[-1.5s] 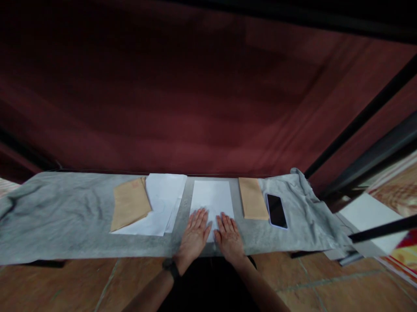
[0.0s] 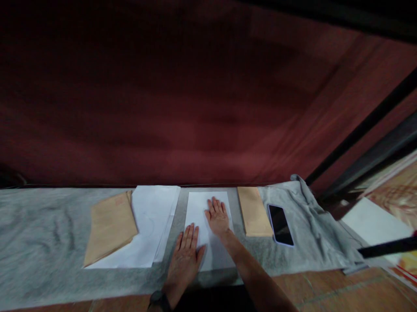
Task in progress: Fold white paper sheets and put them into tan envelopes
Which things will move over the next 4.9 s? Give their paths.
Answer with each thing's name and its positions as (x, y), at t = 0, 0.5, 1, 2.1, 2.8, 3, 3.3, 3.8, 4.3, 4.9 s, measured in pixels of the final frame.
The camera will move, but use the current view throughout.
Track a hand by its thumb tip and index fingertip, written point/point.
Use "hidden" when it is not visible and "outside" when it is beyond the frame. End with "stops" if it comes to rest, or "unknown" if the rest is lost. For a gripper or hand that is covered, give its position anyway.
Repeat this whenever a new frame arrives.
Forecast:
white paper sheet: (208, 228) (208, 228) (208, 228) (208, 228) (209, 237) (209, 246) (207, 243) (207, 229) stops
left hand: (204, 249)/(199, 229) (202, 248)/(198, 230) (214, 224)/(211, 210) (191, 271)/(190, 249) (180, 277)/(191, 264) (181, 287)/(188, 281) (179, 282)/(187, 268) (183, 246)/(185, 247) (185, 243)/(182, 229) (184, 244)/(184, 228)
right hand: (207, 212)/(209, 201) (208, 240)/(210, 224) (214, 248)/(215, 231) (223, 258)/(230, 240) (238, 271)/(230, 254) (252, 286)/(234, 263) (243, 276)/(230, 262) (234, 242)/(229, 242) (236, 242)/(234, 231) (233, 242)/(230, 232)

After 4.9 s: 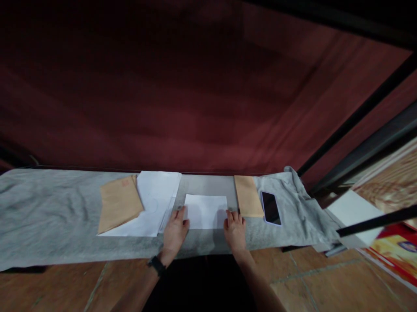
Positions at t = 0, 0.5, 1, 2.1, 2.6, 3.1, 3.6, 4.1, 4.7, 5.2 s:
white paper sheet: (206, 211) (205, 211) (205, 211) (206, 211) (206, 212) (207, 211) (212, 203) (209, 216) stops
left hand: (185, 220)/(184, 208) (200, 213)/(202, 200) (193, 213)/(187, 202) (197, 220)/(191, 207) (187, 219)/(183, 208) (192, 212)/(189, 203) (201, 218)/(201, 210) (191, 223)/(189, 206) (204, 219)/(206, 207) (201, 218)/(195, 205)
right hand: (228, 220)/(225, 212) (206, 208)/(205, 200) (218, 209)/(224, 200) (213, 219)/(217, 207) (217, 221)/(222, 208) (201, 233)/(206, 213) (226, 210)/(220, 199) (231, 227)/(231, 214) (209, 212)/(208, 204) (221, 218)/(225, 207)

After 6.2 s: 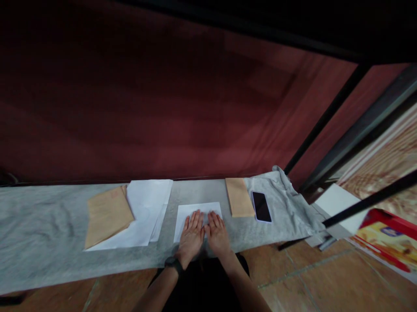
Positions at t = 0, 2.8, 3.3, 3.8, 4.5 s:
left hand: (203, 227)/(203, 214) (194, 231)/(191, 216) (193, 228)/(192, 216) (191, 223)/(191, 212) (190, 223)/(186, 210)

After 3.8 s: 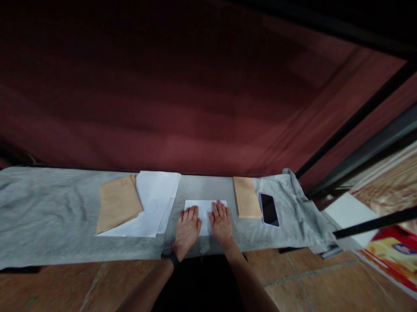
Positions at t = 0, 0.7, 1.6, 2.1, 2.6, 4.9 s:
left hand: (197, 220)/(197, 209) (197, 220)/(193, 206) (211, 233)/(211, 217) (202, 244)/(200, 226) (199, 244)/(198, 228) (188, 220)/(186, 203)
right hand: (212, 216)/(214, 205) (216, 216)/(217, 205) (217, 232)/(218, 218) (221, 232)/(224, 218) (217, 240)/(219, 225) (230, 227)/(231, 213)

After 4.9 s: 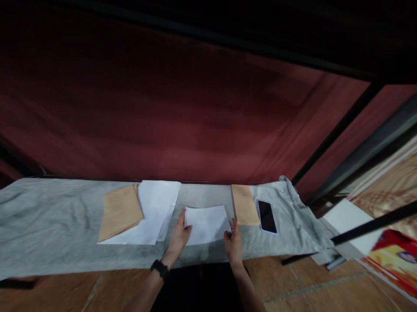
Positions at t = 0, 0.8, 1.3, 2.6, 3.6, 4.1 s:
left hand: (188, 226)/(187, 209) (205, 235)/(204, 222) (203, 235)/(202, 221) (210, 231)/(209, 218) (204, 240)/(204, 225) (199, 241)/(202, 227)
right hand: (229, 233)/(229, 219) (211, 229)/(212, 217) (208, 223)/(208, 212) (215, 231)/(215, 219) (214, 231)/(216, 218) (205, 236)/(205, 223)

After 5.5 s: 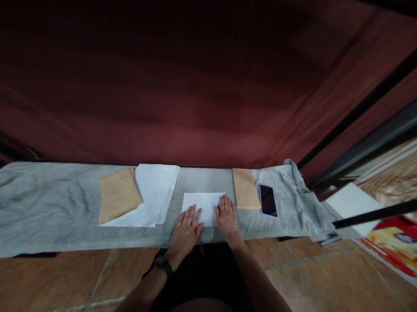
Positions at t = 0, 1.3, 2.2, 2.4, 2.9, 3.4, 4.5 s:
left hand: (201, 225)/(201, 212) (194, 210)/(189, 198) (201, 220)/(199, 207) (201, 221)/(200, 207) (204, 223)/(200, 207) (204, 223)/(200, 207) (185, 219)/(182, 209)
right hand: (218, 209)/(222, 198) (216, 218)/(221, 205) (210, 206)/(213, 196) (217, 207)/(221, 197) (225, 223)/(227, 212) (211, 221)/(213, 210) (205, 230)/(206, 216)

